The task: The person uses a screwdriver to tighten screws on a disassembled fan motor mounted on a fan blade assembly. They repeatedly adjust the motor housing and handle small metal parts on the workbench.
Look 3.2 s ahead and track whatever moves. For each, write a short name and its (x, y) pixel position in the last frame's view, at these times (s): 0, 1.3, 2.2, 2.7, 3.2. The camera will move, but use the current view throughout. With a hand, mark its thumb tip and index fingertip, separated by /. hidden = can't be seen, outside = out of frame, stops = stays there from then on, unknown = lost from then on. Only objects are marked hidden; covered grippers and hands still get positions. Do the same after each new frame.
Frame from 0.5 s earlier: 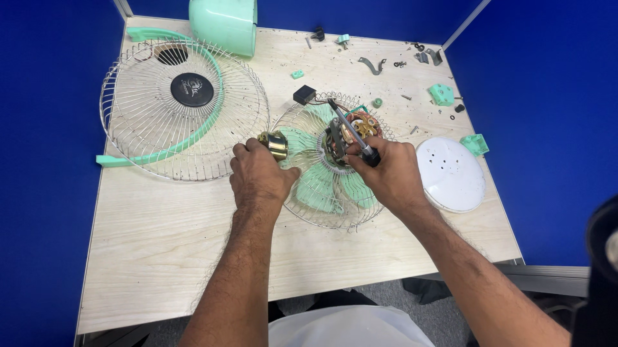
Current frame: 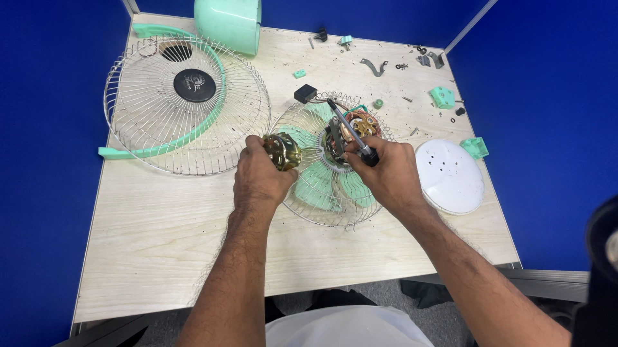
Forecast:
round brass-colored motor end cover: (280, 151) (278, 156) (260, 168) stops
black-handled screwdriver: (357, 139) (388, 166) (393, 171) (391, 168) (398, 165)
left hand: (296, 174)/(259, 143) (297, 181)/(252, 157) (340, 149)/(326, 157) (333, 152)/(328, 157) (336, 125)/(323, 141)
right hand: (351, 158)/(352, 152) (359, 146)/(375, 159) (377, 150)/(374, 161) (372, 153)/(369, 163) (378, 145)/(376, 157)

